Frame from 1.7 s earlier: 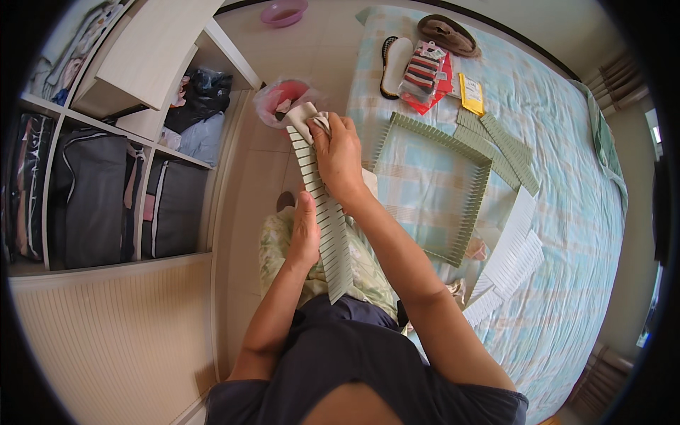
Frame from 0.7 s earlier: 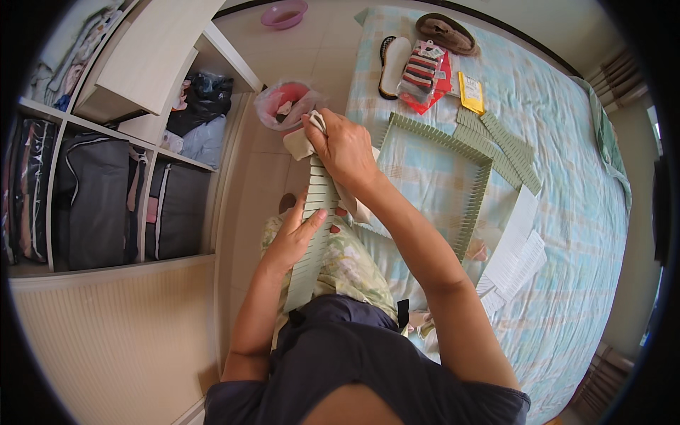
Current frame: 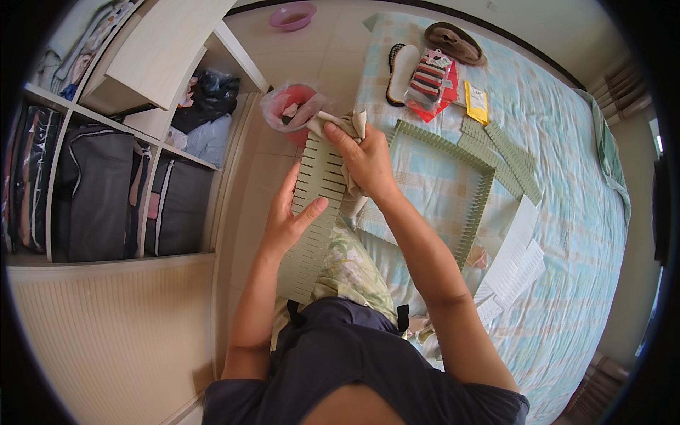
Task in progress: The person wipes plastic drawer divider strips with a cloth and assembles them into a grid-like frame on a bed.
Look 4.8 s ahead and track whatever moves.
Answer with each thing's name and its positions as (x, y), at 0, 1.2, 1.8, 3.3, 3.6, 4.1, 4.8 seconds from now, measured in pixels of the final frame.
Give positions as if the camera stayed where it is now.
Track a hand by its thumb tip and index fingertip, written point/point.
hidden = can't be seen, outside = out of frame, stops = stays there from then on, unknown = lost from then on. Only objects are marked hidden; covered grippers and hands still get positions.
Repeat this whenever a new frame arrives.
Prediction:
beige wiping cloth: (346, 143) (307, 140) (309, 190) (317, 195) (333, 169) (343, 175) (323, 150)
green slotted divider strip: (312, 218) (331, 221) (271, 171) (248, 148) (249, 150) (243, 152) (260, 159)
left hand: (331, 203)/(305, 153) (288, 160)/(314, 147) (211, 150)/(232, 120) (237, 160)/(275, 137) (240, 161)/(278, 136) (234, 168)/(258, 133) (256, 169)/(267, 148)
right hand: (332, 125)/(333, 132) (306, 158)/(300, 122) (295, 192)/(294, 165) (311, 232)/(293, 201) (323, 183)/(321, 156) (325, 167)/(337, 165) (296, 163)/(280, 121)

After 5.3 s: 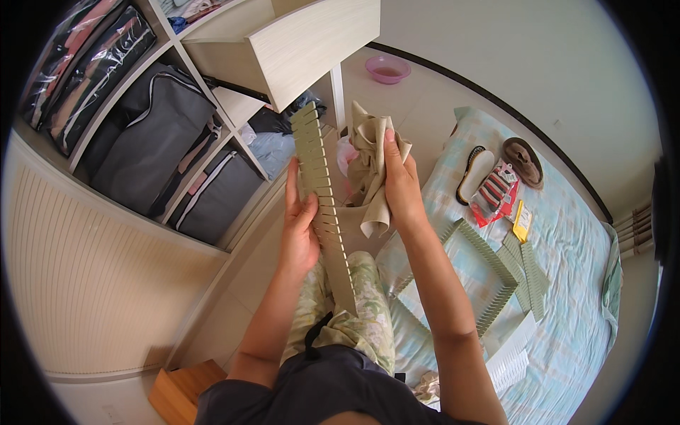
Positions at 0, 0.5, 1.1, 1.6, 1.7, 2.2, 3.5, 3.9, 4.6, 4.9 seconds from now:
beige wiping cloth: (371, 165) (329, 93) (279, 76) stops
green slotted divider strip: (321, 207) (289, 204) (301, 203) (392, 257) (416, 276) (458, 308) (441, 286) (450, 286) (454, 293) (437, 311)
left hand: (314, 193)/(302, 166) (282, 192)/(259, 166) (289, 193)/(275, 170) (384, 248)/(385, 217) (410, 267)/(414, 238) (412, 275)/(414, 252) (415, 269)/(412, 262) (410, 267)/(409, 265) (399, 258)/(401, 250) (384, 264)/(388, 259)
right hand: (389, 134)/(361, 142) (322, 53)/(327, 53) (244, 30)/(263, 7) (470, 258)/(471, 245) (439, 299)/(448, 283) (457, 317)/(469, 305) (445, 288)/(445, 285) (451, 291)/(465, 279) (465, 327)/(463, 303) (452, 332)/(450, 322)

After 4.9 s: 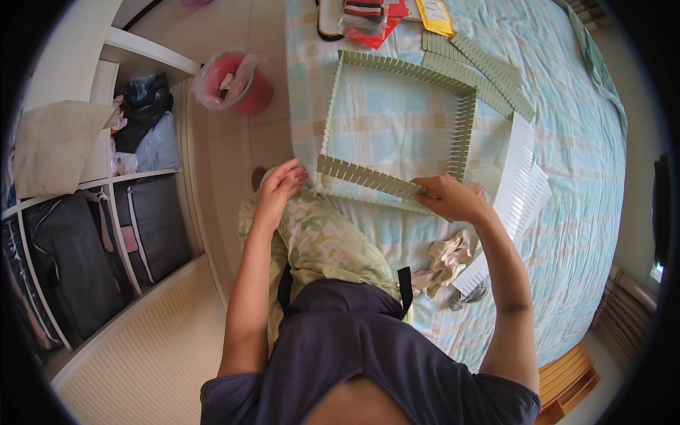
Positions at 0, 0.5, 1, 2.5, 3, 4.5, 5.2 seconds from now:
green slotted divider strip: (386, 183) (389, 183) (406, 191) (385, 173) (390, 168) (395, 163) (397, 162)
left hand: (293, 171)/(297, 159) (310, 189)/(308, 170) (316, 195)/(316, 172) (293, 192)/(300, 169) (296, 194)/(302, 172) (303, 186)/(308, 160) (316, 175)/(301, 151)
right hand: (421, 199)/(412, 184) (422, 197)/(415, 184) (414, 198)/(397, 166) (383, 181)/(367, 171) (395, 173)/(374, 167) (402, 168)/(377, 162) (407, 166)/(386, 157)

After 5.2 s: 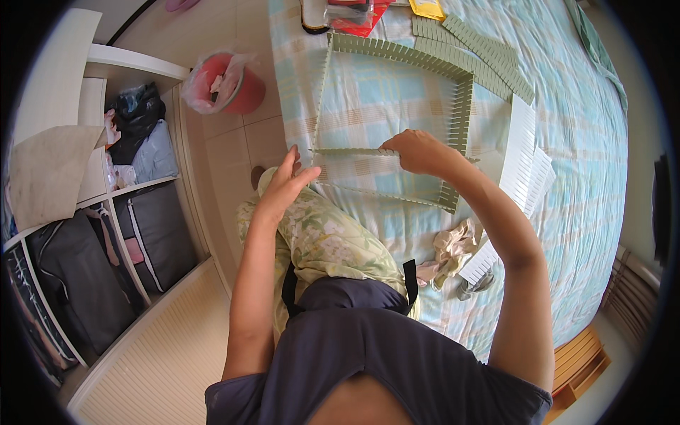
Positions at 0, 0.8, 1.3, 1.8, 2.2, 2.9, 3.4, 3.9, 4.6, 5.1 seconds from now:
left hand: (313, 173)/(296, 148) (313, 155)/(318, 154) (314, 155)/(321, 153) (311, 154)/(318, 149) (312, 155)/(313, 144) (437, 160)/(449, 153) (435, 156)/(441, 156) (427, 159)/(430, 162) (425, 164)/(428, 167) (424, 166)/(428, 169)
right hand: (406, 157)/(384, 149) (345, 152)/(340, 152) (347, 154)/(341, 152) (345, 152)/(336, 148) (396, 151)/(397, 130) (453, 185)/(456, 171) (456, 183)/(459, 171) (464, 181)/(467, 167) (468, 179)/(470, 168) (464, 183)/(467, 173)

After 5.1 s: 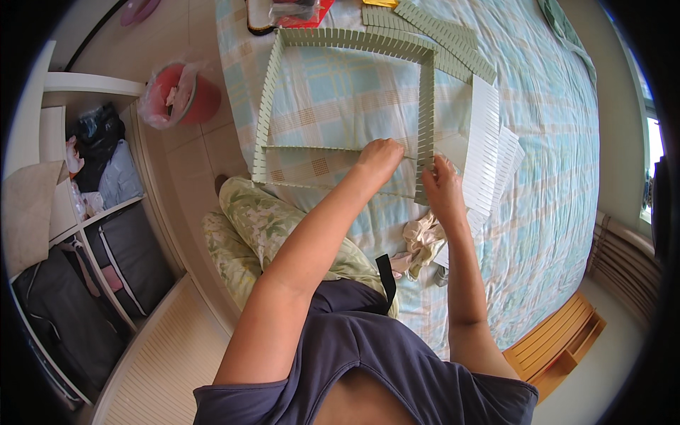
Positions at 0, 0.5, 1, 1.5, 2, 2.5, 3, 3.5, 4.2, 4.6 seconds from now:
left hand: (385, 158)/(389, 160) (332, 125)/(340, 108) (245, 173)/(242, 170) (248, 172)/(245, 172) (250, 160)/(246, 165) (270, 146)/(260, 138) (390, 199)/(401, 190) (390, 197)/(400, 189) (372, 185)/(377, 174) (242, 182)/(238, 174)
right hand: (427, 171)/(429, 160) (423, 170)/(425, 152) (423, 170)/(425, 150) (423, 170)/(424, 155) (423, 170)/(424, 156) (421, 172)/(425, 153) (430, 182)/(424, 157) (429, 192)/(424, 159) stops

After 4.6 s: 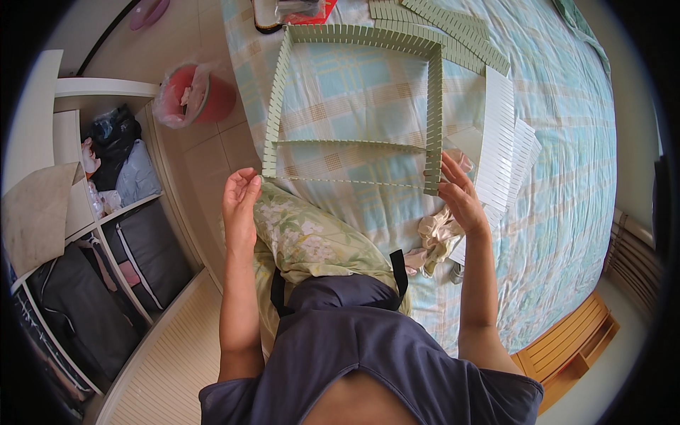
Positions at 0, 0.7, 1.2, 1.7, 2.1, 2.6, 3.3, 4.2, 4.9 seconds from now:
left hand: (255, 178)/(251, 170) (260, 164)/(260, 167) (261, 154)/(261, 160) (262, 144)/(262, 153) (263, 139)/(256, 141) (402, 194)/(409, 183) (403, 190)/(409, 185) (404, 191)/(410, 185) (415, 153)/(417, 151)
right hand: (442, 187)/(438, 152) (442, 187)/(438, 152) (442, 188)/(438, 153) (442, 189)/(438, 153) (441, 188)/(439, 154) (439, 195)/(437, 155) (440, 177)/(437, 155) (443, 160)/(434, 156) (445, 160)/(436, 157)

